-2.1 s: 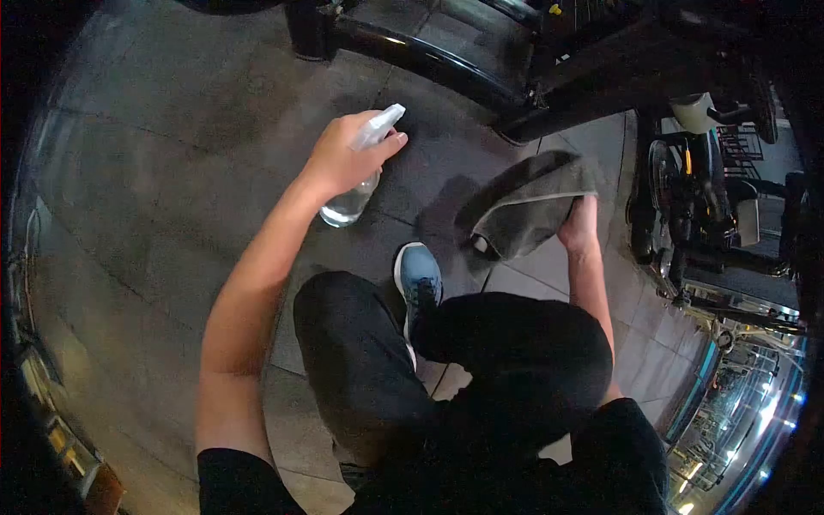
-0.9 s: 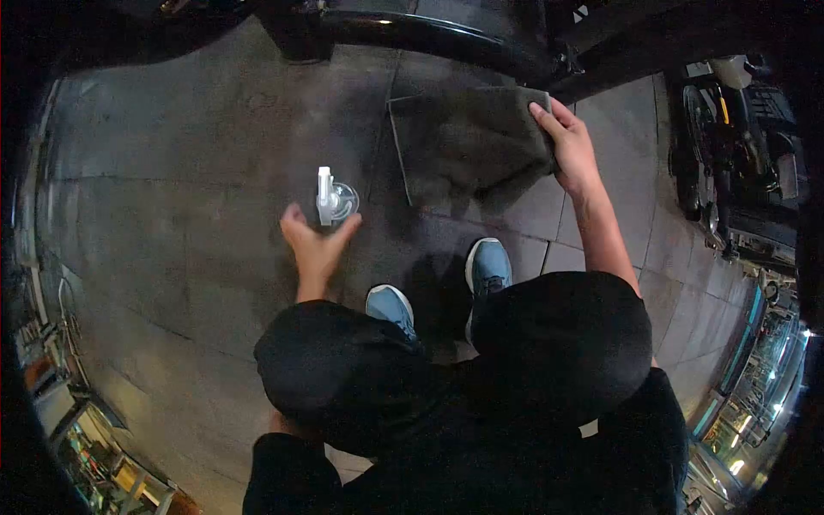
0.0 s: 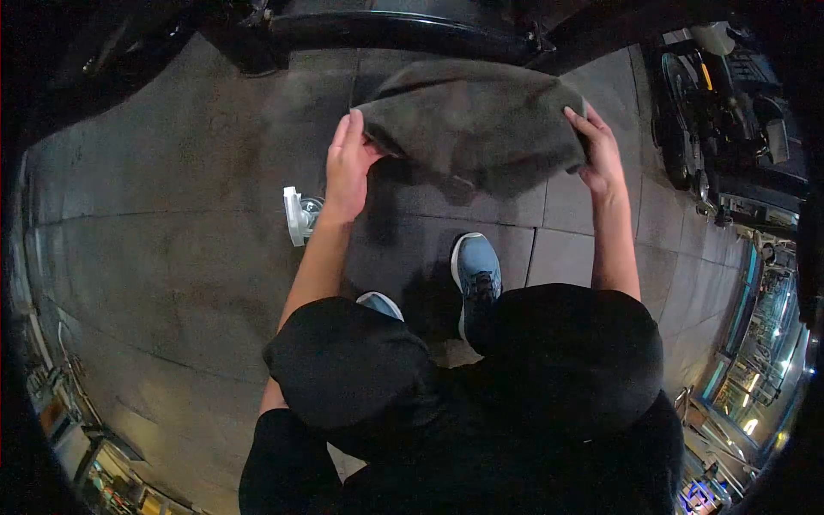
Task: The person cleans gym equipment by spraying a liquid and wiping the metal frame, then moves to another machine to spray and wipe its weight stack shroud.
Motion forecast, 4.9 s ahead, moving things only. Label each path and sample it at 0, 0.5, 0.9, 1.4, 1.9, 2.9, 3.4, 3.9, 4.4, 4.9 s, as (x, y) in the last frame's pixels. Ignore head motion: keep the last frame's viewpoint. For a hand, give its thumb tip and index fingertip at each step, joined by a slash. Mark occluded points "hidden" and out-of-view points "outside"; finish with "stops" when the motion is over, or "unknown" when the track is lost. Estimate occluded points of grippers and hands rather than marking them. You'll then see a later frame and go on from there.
clear spray bottle with white trigger: (304, 215) (304, 215) (304, 215) (304, 215) (304, 215) (304, 215) (304, 215) (304, 215) (309, 199) (426, 130)
dark gray cleaning cloth: (470, 126) (439, 153) (421, 161) (455, 125) (474, 83) (452, 132) (429, 129) (397, 116) (390, 120) (519, 188)
left hand: (366, 122)/(378, 119) (451, 207)/(421, 168) (427, 229)/(433, 207) (339, 130)/(333, 119) (320, 126)/(332, 110) (372, 122)/(377, 99) (380, 203)/(361, 176) (338, 264)/(322, 248) (324, 190)/(309, 165) (454, 103)/(434, 96)
right hand: (569, 108)/(558, 97) (499, 181)/(491, 183) (477, 183)/(466, 184) (567, 114)/(565, 83) (617, 116)/(611, 104) (524, 109)/(529, 102) (497, 159)/(509, 171) (397, 156)/(403, 129) (401, 162)/(388, 140) (544, 186)/(529, 181)

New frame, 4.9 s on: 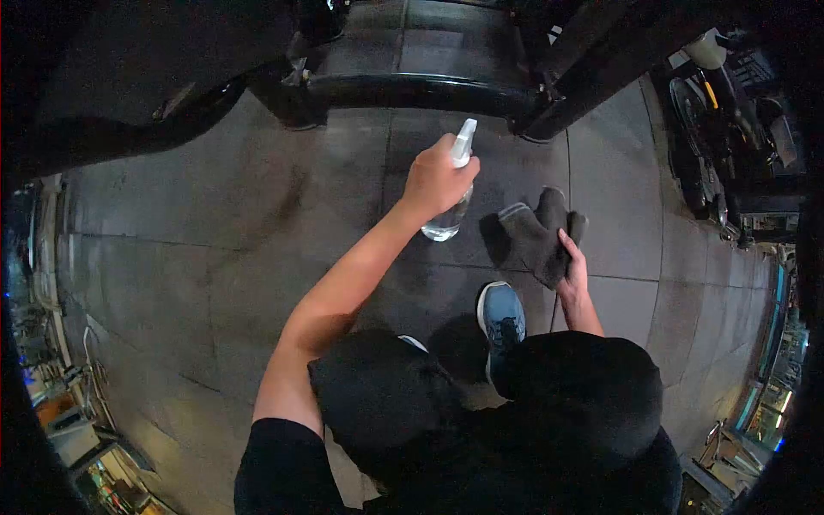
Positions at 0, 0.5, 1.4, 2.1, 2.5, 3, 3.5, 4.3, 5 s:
clear spray bottle with white trigger: (451, 187) (437, 170) (265, 301) (240, 336) (237, 339) (240, 337) (240, 336) (237, 339) (232, 340)
dark gray cleaning cloth: (541, 236) (572, 245) (489, 92) (323, 89) (452, 95) (405, 85) (351, 83) (397, 90) (436, 94)
left hand: (475, 160)/(458, 154) (448, 144)/(434, 142) (279, 285)/(270, 274) (240, 322)/(233, 317) (232, 321)/(225, 314) (239, 325)/(231, 319) (236, 324)/(229, 317) (241, 324)/(234, 318) (223, 319)/(201, 302)
right hand: (564, 232)/(550, 227) (592, 248)/(580, 239) (480, 115)/(485, 73) (316, 107)/(328, 76) (450, 110)/(463, 81) (392, 101)/(410, 75) (351, 99)/(368, 72) (384, 112)/(393, 78) (427, 109)/(437, 72)

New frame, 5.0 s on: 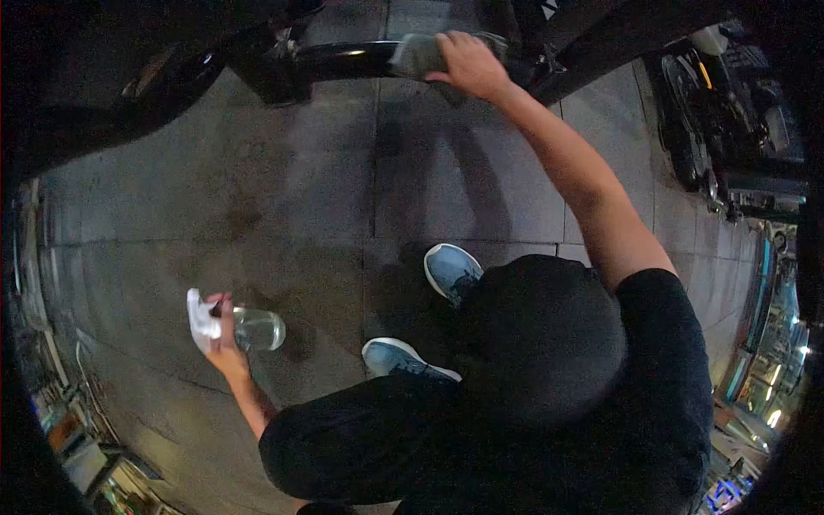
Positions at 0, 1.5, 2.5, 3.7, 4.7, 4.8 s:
clear spray bottle with white trigger: (238, 326) (240, 352) (336, 136) (342, 149) stops
dark gray cleaning cloth: (438, 59) (413, 46) (486, 55) (499, 58) (335, 56) (345, 52)
left hand: (225, 305)/(199, 290) (221, 339)/(213, 331) (348, 102)/(340, 90) (354, 115)/(347, 105) (353, 129)/(345, 122) (355, 126)/(347, 119)
right hand: (428, 73)/(439, 37) (389, 68)/(414, 36) (470, 58)/(499, 47) (484, 73)/(506, 47) (350, 84)/(309, 78) (361, 82)/(320, 77)

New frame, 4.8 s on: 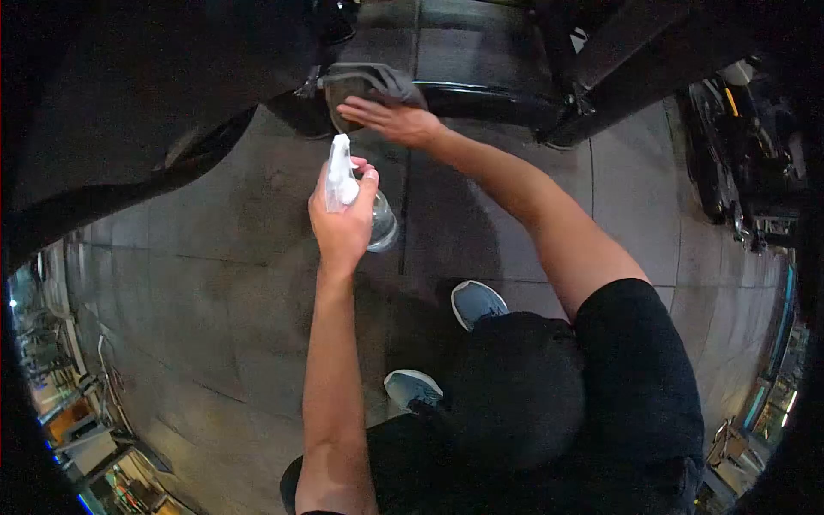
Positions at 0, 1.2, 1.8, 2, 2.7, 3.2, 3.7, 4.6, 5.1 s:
clear spray bottle with white trigger: (360, 201) (363, 199) (368, 184) (374, 182) (349, 205) (350, 204) (346, 199) stops
dark gray cleaning cloth: (368, 93) (385, 89) (505, 102) (512, 94) (376, 91) (373, 88) (379, 96) (419, 96) (455, 93)
left hand: (370, 175)/(363, 168) (369, 171)/(363, 163) (378, 154)/(369, 146) (385, 150)/(374, 141) (354, 176)/(346, 170) (358, 175)/(350, 167) (350, 168)/(343, 159) (357, 164)/(348, 155) (353, 161)/(345, 152)
right hand: (385, 123)/(345, 118) (364, 120)/(386, 85) (473, 115)/(505, 93) (492, 104)/(523, 89) (362, 126)/(384, 89) (358, 127)/(383, 86) (361, 70)/(398, 79) (406, 88)/(436, 80) (441, 115)/(463, 85)

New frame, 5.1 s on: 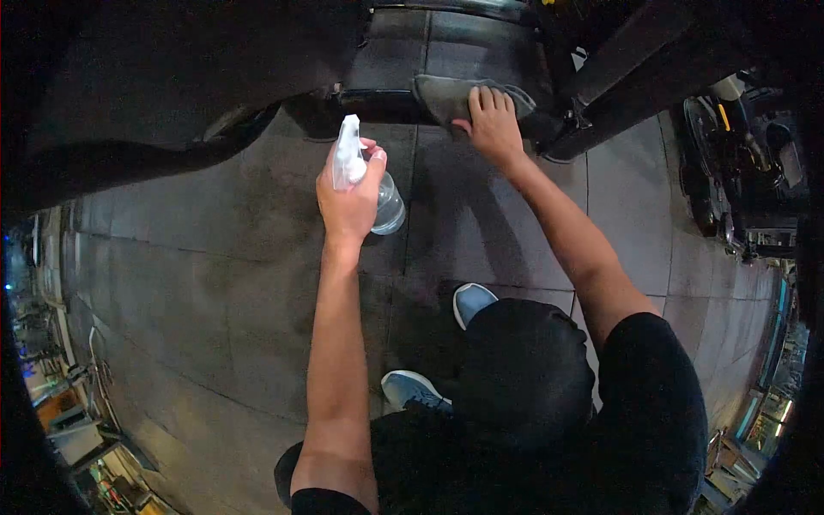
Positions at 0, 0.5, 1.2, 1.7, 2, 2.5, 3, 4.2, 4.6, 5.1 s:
clear spray bottle with white trigger: (369, 184) (370, 186) (367, 185) (372, 189) (372, 188) (373, 189) (355, 210) (285, 432) (280, 372) (268, 420)
dark gray cleaning cloth: (466, 102) (457, 102) (503, 102) (525, 115) (507, 98) (497, 97) (499, 113) (509, 107) (400, 101) (515, 109)
left hand: (378, 152)/(370, 144) (380, 157)/(373, 149) (375, 156)/(370, 149) (379, 160)/(370, 146) (381, 161)/(373, 150) (384, 164)/(366, 138) (369, 189)/(361, 180) (273, 417)/(249, 408) (269, 355)/(253, 345) (253, 406)/(239, 397)
right hand: (452, 121)/(474, 94) (432, 127)/(459, 90) (486, 109)/(511, 102) (508, 122)/(528, 108) (507, 88)/(524, 96) (500, 92)/(512, 94) (486, 121)/(496, 95) (477, 129)/(497, 92) (369, 119)/(383, 86) (499, 119)/(514, 98)

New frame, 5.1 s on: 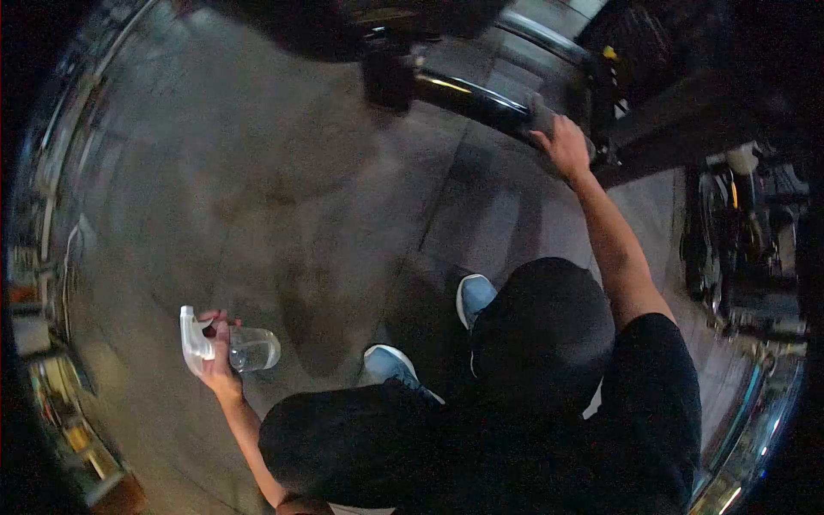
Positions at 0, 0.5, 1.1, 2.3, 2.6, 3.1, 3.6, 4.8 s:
clear spray bottle with white trigger: (232, 345) (237, 304) (113, 180) (88, 250) (95, 231) (113, 341) (125, 296) (128, 320)
dark gray cleaning cloth: (551, 126) (531, 105) (402, 162) (454, 256) (415, 232) hidden (336, 39) hidden
left hand: (221, 325)/(210, 312) (240, 291)/(220, 260) (117, 170)/(118, 158) (77, 240)/(76, 213) (81, 205)/(76, 179) (121, 339)/(112, 320) (132, 287)/(125, 275) (135, 312)/(126, 293)
right hand: (534, 130)/(553, 117) (537, 86)/(545, 93) (421, 110)/(419, 135) (525, 327)/(502, 246) (484, 302)/(458, 230) unknown

